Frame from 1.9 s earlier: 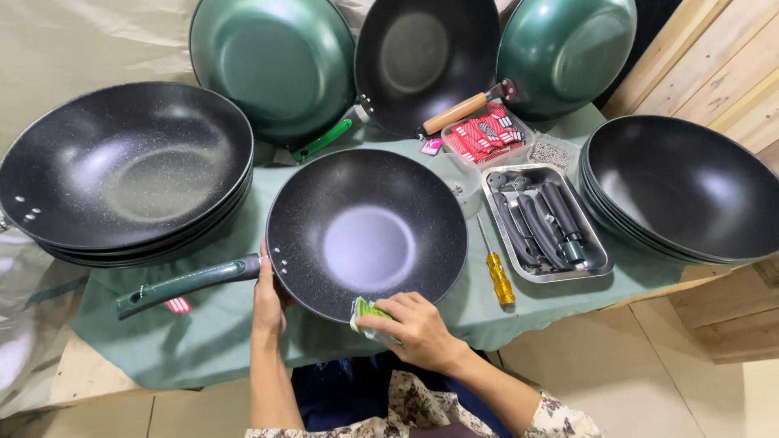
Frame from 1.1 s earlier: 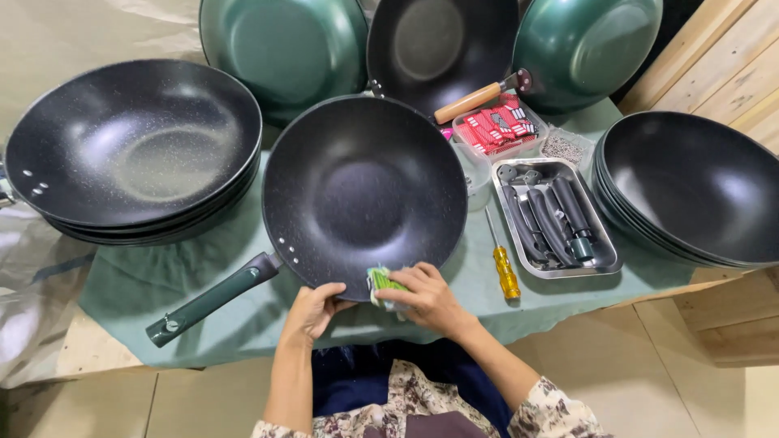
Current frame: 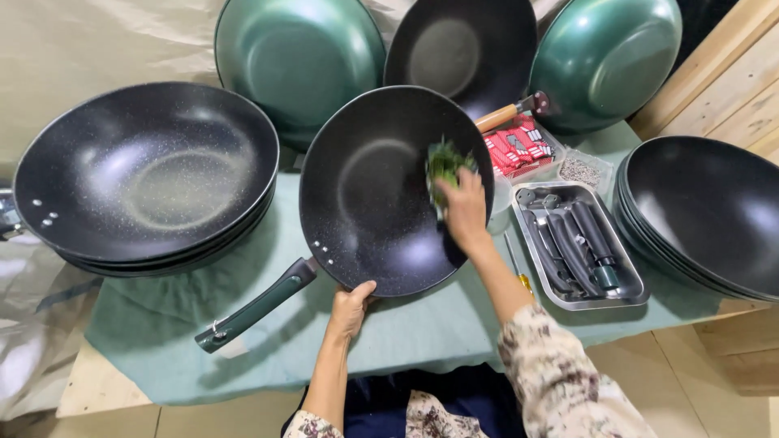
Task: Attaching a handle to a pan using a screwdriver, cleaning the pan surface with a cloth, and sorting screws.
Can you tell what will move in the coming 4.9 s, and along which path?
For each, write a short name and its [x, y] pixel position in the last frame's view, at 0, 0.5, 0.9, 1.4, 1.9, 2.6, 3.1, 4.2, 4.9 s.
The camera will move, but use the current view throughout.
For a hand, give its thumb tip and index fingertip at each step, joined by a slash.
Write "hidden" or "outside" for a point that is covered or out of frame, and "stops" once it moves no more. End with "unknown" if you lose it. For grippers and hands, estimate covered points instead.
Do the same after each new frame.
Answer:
green patterned cloth: [447, 173] [391, 220] [347, 174] [415, 155] [442, 190] [442, 164] [363, 238] [331, 142] [378, 116]
right hand: [449, 199]/[438, 185] [411, 239]/[399, 241] [364, 209]/[349, 195] [416, 188]/[407, 170] [456, 207]/[442, 204] [446, 187]/[438, 171] [378, 264]/[371, 256] [333, 169]/[324, 156] [387, 141]/[374, 134]

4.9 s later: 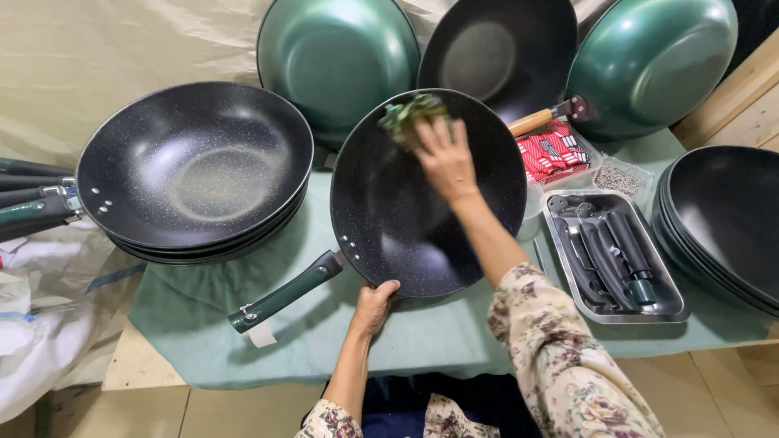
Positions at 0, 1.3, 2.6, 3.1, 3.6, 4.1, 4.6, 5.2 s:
green patterned cloth: [411, 119] [394, 233] [467, 217] [466, 105] [359, 116] [405, 111] [413, 133] [378, 179]
right hand: [419, 143]/[407, 136] [411, 268]/[395, 253] [505, 214]/[473, 216] [484, 130]/[472, 128] [387, 125]/[376, 129] [382, 155]/[408, 118] [395, 170]/[408, 137] [373, 213]/[365, 192]

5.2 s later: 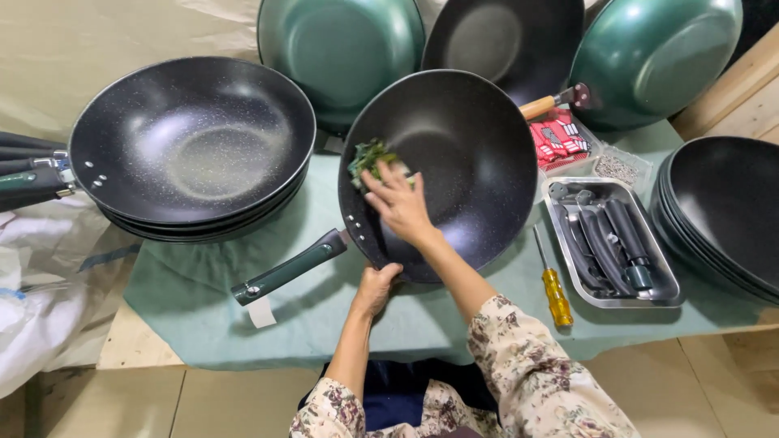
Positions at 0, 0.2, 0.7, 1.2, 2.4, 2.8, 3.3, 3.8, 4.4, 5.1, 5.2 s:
green patterned cloth: [375, 164] [375, 229] [393, 239] [416, 229] [330, 218] [270, 248] [275, 251] [385, 207] [384, 168] [398, 206] [402, 222]
left hand: [404, 266]/[404, 257] [405, 261]/[401, 245] [402, 262]/[396, 245] [404, 265]/[397, 251] [355, 249]/[353, 238] [405, 263]/[405, 257] [400, 259]/[398, 257] [399, 262]/[399, 250] stops
right hand: [369, 200]/[362, 178] [389, 250]/[379, 240] [403, 263]/[391, 249] [429, 255]/[415, 238] [339, 253]/[320, 235] [299, 274]/[284, 266] [305, 266]/[288, 260] [398, 232]/[381, 227] [403, 197]/[386, 183] [418, 228]/[399, 218] [422, 250]/[404, 238]

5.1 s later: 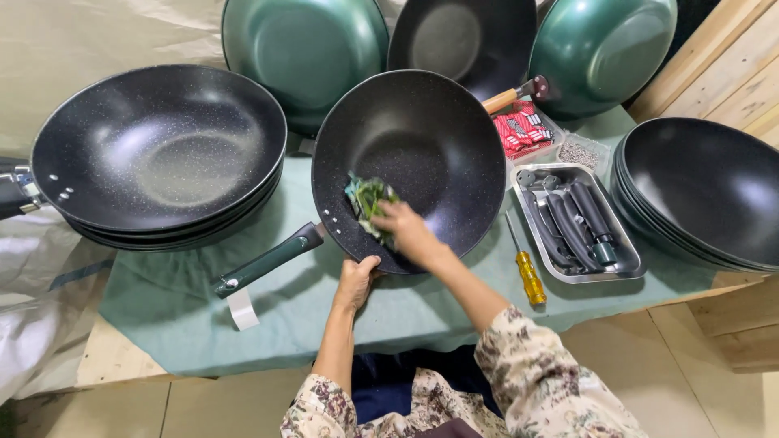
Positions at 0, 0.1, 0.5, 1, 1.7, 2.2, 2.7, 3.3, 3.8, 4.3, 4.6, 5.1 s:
black speckled wok with dark green handle: [408, 172] [405, 173] [407, 171] [401, 176] [355, 151] [164, 111] [162, 137] [157, 146] [183, 156] stops
green patterned cloth: [372, 204] [378, 220] [466, 204] [502, 263] [516, 278] stops
handleless green wok with black interior: [708, 192] [708, 192] [708, 192] [708, 192] [708, 192] [708, 192] [708, 192] [708, 192] [708, 192] [708, 192] outside outside
left hand: [383, 259]/[382, 247] [382, 258]/[380, 246] [380, 257]/[379, 249] [381, 263]/[378, 256] [286, 242]/[273, 236] [93, 202]/[66, 173] [66, 198]/[53, 186] [57, 210]/[37, 203] [346, 186]/[349, 163] [665, 255]/[654, 223] [688, 251]/[662, 218] [680, 241]/[651, 213]
right hand: [394, 225]/[374, 216] [399, 246]/[380, 235] [470, 224]/[465, 223] [510, 284]/[495, 268] [457, 217]/[453, 215] [295, 155]/[296, 153] [265, 162]/[266, 163] [275, 177]/[282, 150] [524, 211]/[525, 189] outside outside outside

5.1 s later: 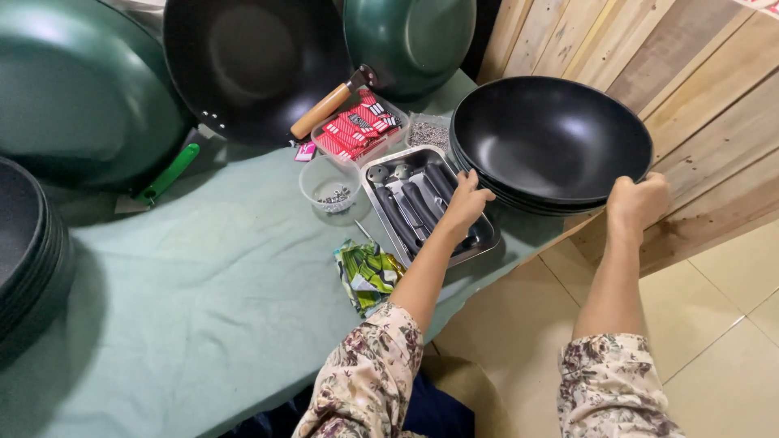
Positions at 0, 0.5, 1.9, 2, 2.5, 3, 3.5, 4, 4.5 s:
handleless green wok with black interior: [553, 140] [562, 139] [294, 194] [274, 197] [204, 206] [194, 222] [223, 245] [241, 235] [231, 233]
left hand: [489, 193]/[470, 171] [492, 194]/[476, 166] [329, 312]/[335, 303] [331, 310]/[333, 307] [251, 313]/[263, 298] [157, 314]/[148, 291] [143, 306]/[139, 297] [156, 290]/[158, 286] [253, 312]/[241, 302]
right hand: [628, 187]/[632, 183] [638, 181]/[658, 174] [349, 166]/[331, 127] [316, 167]/[295, 122] [122, 191]/[96, 156] [154, 230]/[129, 206] [322, 268]/[322, 249] [323, 266]/[337, 252] [320, 257]/[322, 254]

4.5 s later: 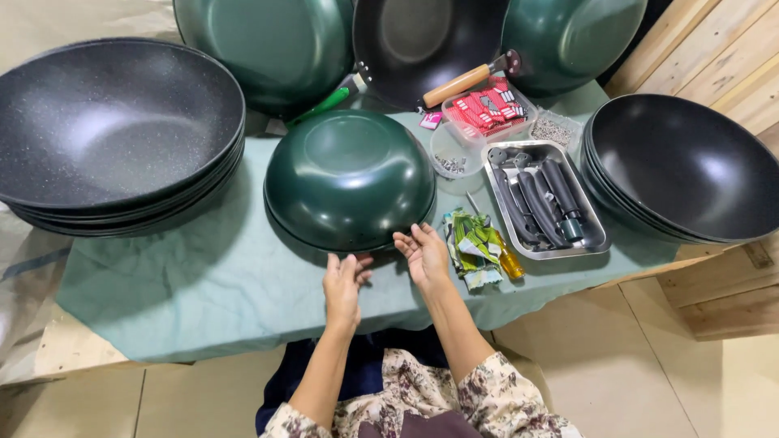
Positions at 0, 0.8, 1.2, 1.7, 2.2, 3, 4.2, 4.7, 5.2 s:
green patterned cloth: [472, 247] [469, 235] [418, 256] [384, 268] [366, 267] [374, 260] [364, 263] [369, 263] hidden
left hand: [350, 256]/[337, 245] [348, 251]/[349, 242] [347, 246]/[348, 235] [349, 250]/[349, 240] [368, 262]/[332, 238] [378, 257]/[323, 235] [361, 266]/[344, 254] [360, 266]/[343, 255] [398, 244]/[403, 240]
right hand: [414, 226]/[415, 224] [460, 261]/[474, 243] [417, 261]/[418, 257] [386, 252]/[382, 243] [375, 251]/[378, 238] [387, 252]/[385, 242] [373, 255]/[377, 248] [380, 256]/[383, 250] [434, 251]/[432, 242]

